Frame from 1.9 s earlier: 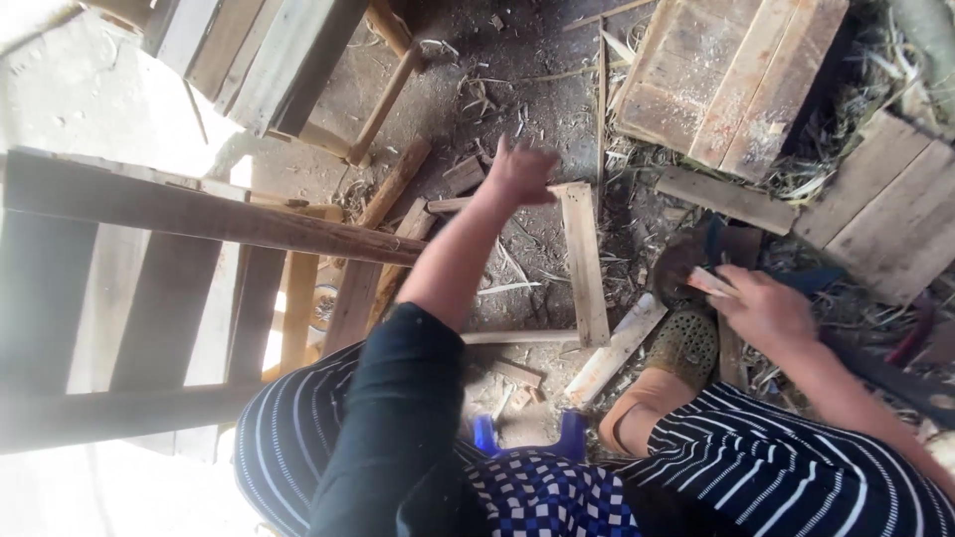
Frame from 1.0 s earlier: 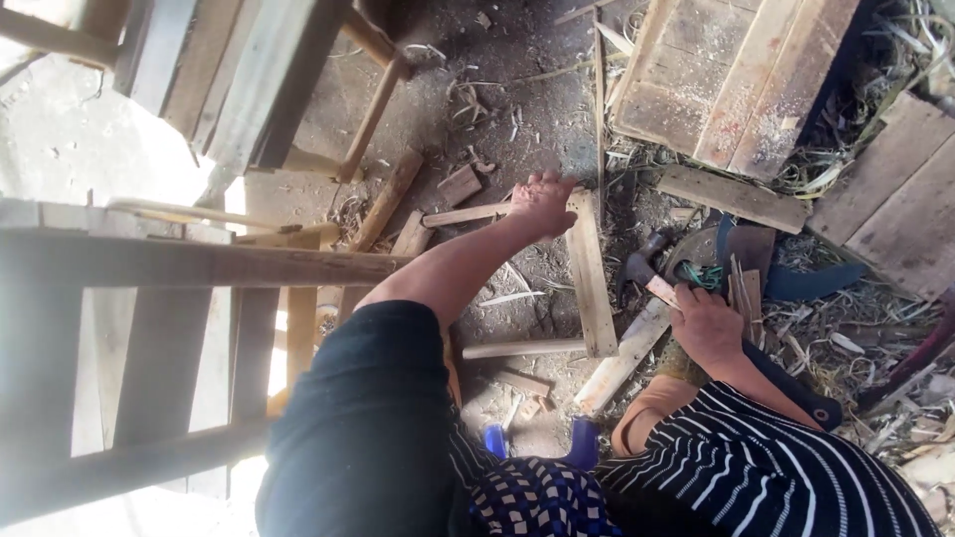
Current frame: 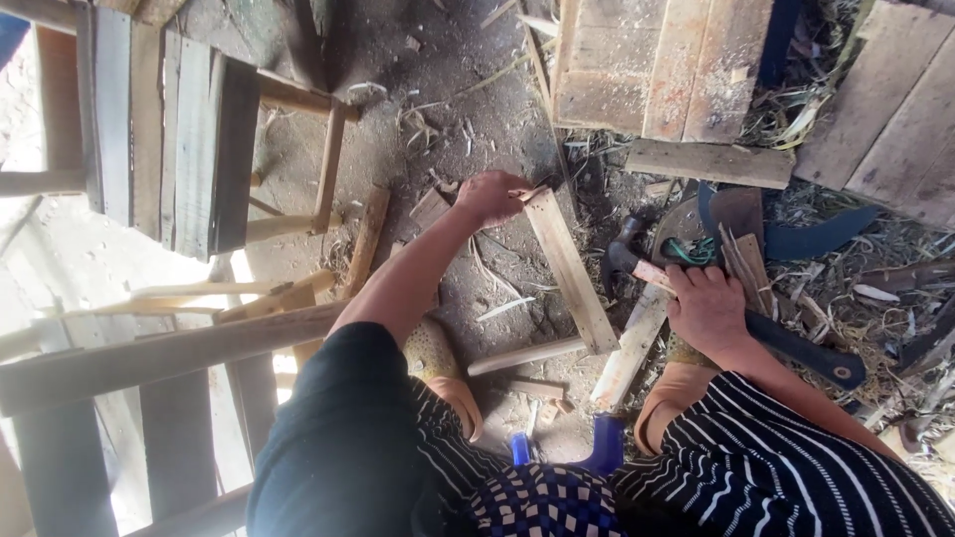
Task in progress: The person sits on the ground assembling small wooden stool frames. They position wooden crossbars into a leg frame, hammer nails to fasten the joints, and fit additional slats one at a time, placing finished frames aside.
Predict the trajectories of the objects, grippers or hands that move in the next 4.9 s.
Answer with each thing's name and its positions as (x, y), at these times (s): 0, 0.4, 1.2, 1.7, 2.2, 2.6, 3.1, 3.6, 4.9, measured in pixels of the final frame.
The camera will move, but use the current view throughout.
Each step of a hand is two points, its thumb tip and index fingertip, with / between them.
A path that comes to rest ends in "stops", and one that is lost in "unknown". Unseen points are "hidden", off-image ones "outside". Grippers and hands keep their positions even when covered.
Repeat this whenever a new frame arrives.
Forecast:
claw hammer with black grip: (719, 310) (701, 299) (701, 299) (701, 299) (701, 299) (701, 299) (701, 299) (699, 297) (636, 245)
wooden plank with attached round leg: (571, 273) (570, 266) (563, 261) (561, 260) (561, 257) (565, 262) stops
left hand: (522, 205)/(532, 188) (524, 204)/(530, 181) (524, 203)/(529, 177) (516, 199)/(534, 171) (532, 208)/(520, 173) (545, 201)/(538, 173) (545, 207)/(539, 173) (545, 208)/(538, 176) (538, 215)/(526, 181)
right hand: (673, 300)/(671, 267) (602, 308)/(606, 284) (584, 295)/(591, 271) (585, 292)/(588, 271) (586, 292)/(585, 272) (585, 299)/(590, 275) (586, 299)/(586, 280) (628, 279)/(633, 247) (583, 219)/(585, 192)

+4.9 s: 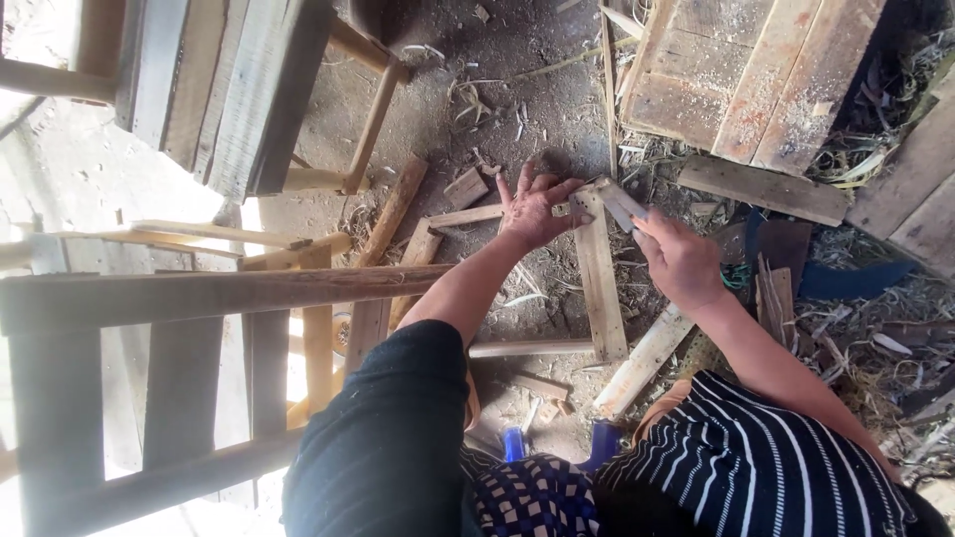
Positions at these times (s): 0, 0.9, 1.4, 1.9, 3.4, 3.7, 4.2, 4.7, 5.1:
claw hammer with black grip: (689, 268) (742, 307) (720, 285) stops
wooden plank with attached round leg: (598, 276) (600, 278) (617, 299) (622, 306) (626, 286) (618, 283) (614, 280) stops
short wooden leg stick: (489, 213) (490, 215) (514, 227) (596, 226) (508, 226) (500, 222) (499, 221) (499, 220) (508, 215)
left hand: (587, 221)/(579, 185) (568, 225)/(577, 185) (594, 225)/(610, 200) (599, 244)/(628, 198) (588, 201)/(589, 184) (560, 215)/(575, 195) (561, 212)/(575, 192) (558, 211)/(574, 192) (591, 203)/(582, 196)
right hand: (636, 234)/(644, 207) (690, 278)/(694, 248) (617, 263)/(618, 239) (623, 266)/(624, 250) (629, 222)/(637, 188) (615, 218)/(620, 194) (605, 210)/(611, 187) (599, 211)/(607, 177) (600, 211)/(607, 178)

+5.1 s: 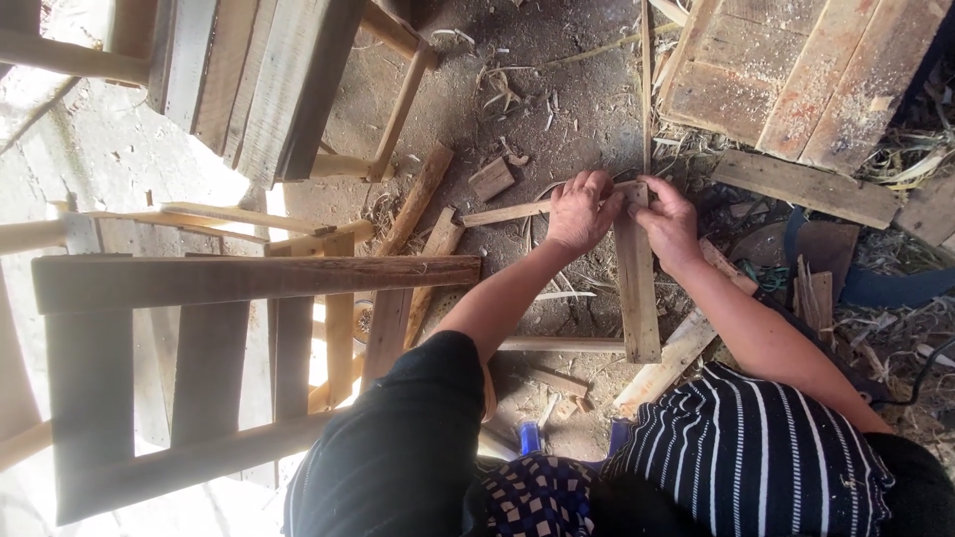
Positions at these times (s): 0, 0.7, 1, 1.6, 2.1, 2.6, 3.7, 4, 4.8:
claw hammer with black grip: (740, 280) (740, 280) (749, 290) (765, 308) (739, 287) (736, 285) (797, 323) (784, 318) (793, 320)
short wooden leg stick: (531, 209) (531, 210) (534, 214) (547, 223) (542, 221) (538, 219) stops
left hand: (618, 199)/(608, 191) (621, 202)/(620, 180) (621, 199)/(621, 177) (622, 206)/(625, 184) (621, 206)/(624, 186) (618, 205)/(623, 186) (608, 216)/(628, 184) (592, 209)/(654, 183) (613, 188)/(641, 187)
right hand: (627, 208)/(637, 174) (628, 205)/(639, 171) (688, 224)/(706, 188) (715, 276)/(724, 251) (689, 250)/(693, 237) (679, 247)/(691, 229) (744, 276)/(757, 254) (737, 281)/(746, 250) (679, 323)/(700, 290)

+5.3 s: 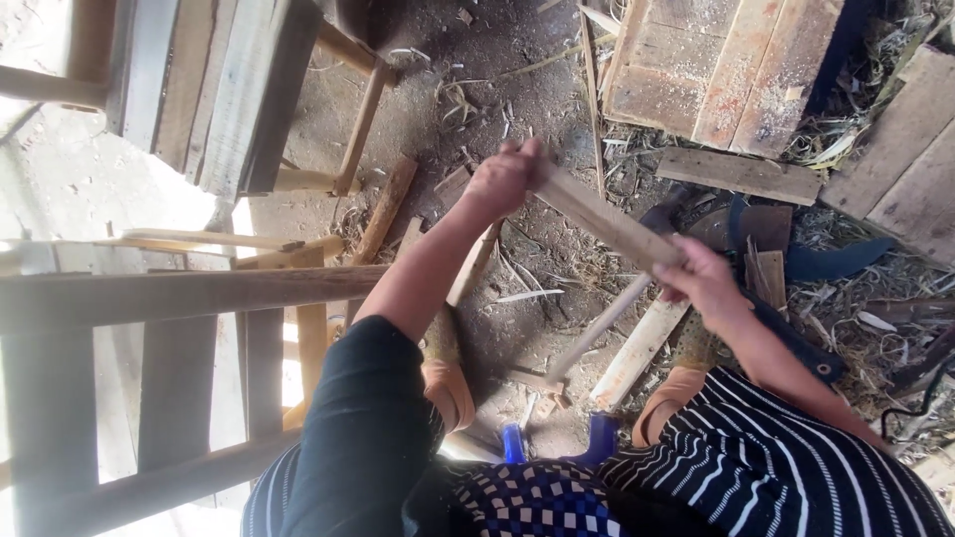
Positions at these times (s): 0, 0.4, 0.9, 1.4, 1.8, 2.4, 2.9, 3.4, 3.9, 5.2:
wooden plank with attached round leg: (600, 218) (546, 193) (497, 190) (511, 200) (518, 202) (537, 239) (540, 218) (537, 216) (539, 214) (522, 237)
short wooden leg stick: (475, 261) (525, 307) (571, 295) (592, 287) stops
left hand: (516, 162)/(532, 146) (478, 249)/(467, 230) (506, 273)/(475, 265) (486, 277)/(490, 275) (489, 270)/(498, 274) (510, 215)/(522, 225) (507, 208)/(518, 217) (509, 204)/(519, 207) (512, 199)/(522, 203) (531, 238)/(532, 239)
right hand: (654, 264)/(663, 231) (593, 197)/(606, 143) (559, 221)/(547, 176) (695, 339)/(664, 270) (648, 347)/(644, 297) (542, 279)/(546, 229) (521, 238)/(534, 197) (521, 242)/(530, 203) (529, 244)/(530, 202) (525, 248)/(517, 230)

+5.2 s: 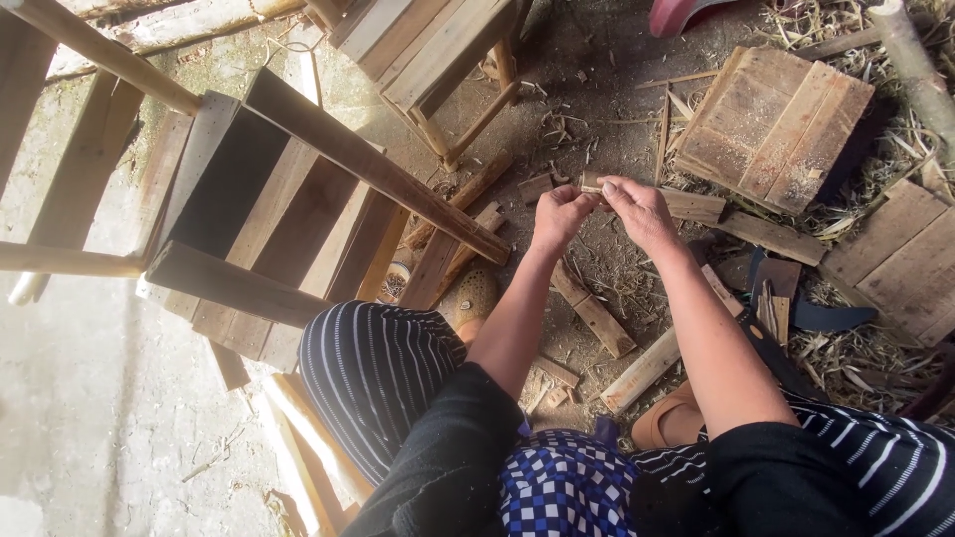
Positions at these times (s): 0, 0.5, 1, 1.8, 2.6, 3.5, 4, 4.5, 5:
wooden plank with attached round leg: (595, 191) (596, 191) (600, 196) (598, 202) (614, 233) (608, 305) (570, 282) (591, 229) (581, 177)
left hand: (598, 199)/(594, 205) (600, 205)/(589, 210) (585, 206)/(588, 184) (583, 212)/(587, 190) (610, 237)/(606, 223) (567, 270)/(550, 274) (578, 180)/(605, 207) (597, 61)/(588, 38) (523, 18)/outside
right hand: (605, 186)/(597, 181) (603, 186)/(597, 183) (592, 217)/(600, 180) (603, 217)/(603, 190) (629, 232)/(630, 207) (588, 306)/(602, 257) (565, 351)/(538, 333) (662, 301)/(643, 282) (659, 290)/(657, 267)

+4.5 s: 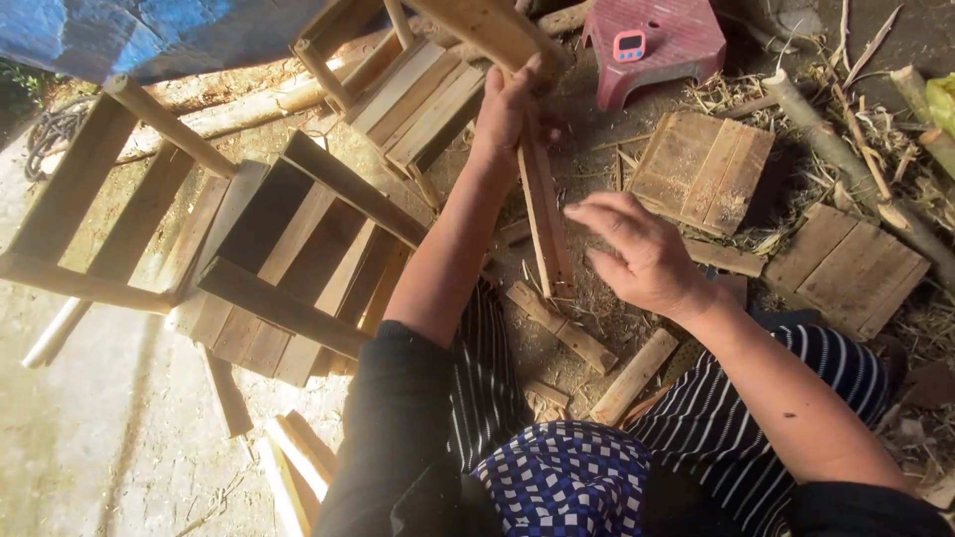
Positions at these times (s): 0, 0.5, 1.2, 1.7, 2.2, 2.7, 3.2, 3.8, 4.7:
wooden plank with attached round leg: (542, 201) (530, 157) (514, 145) (509, 152) (507, 159) (532, 196) (541, 209) (550, 221) (555, 178)
left hand: (530, 67)/(527, 58) (475, 38)/(485, 28) (455, 37)/(488, 34) (451, 44)/(466, 36) (459, 53)/(465, 50) (517, 92)/(513, 89) (526, 105)/(520, 104) (547, 103)/(537, 113) (567, 180)/(544, 173)
right hand: (593, 239)/(570, 210) (595, 239)/(592, 220) (564, 234)/(564, 214) (561, 230)/(560, 222) (562, 236)/(560, 214) (586, 246)/(587, 205) (592, 239)/(591, 190) (600, 269)/(599, 223) (641, 221)/(644, 173)

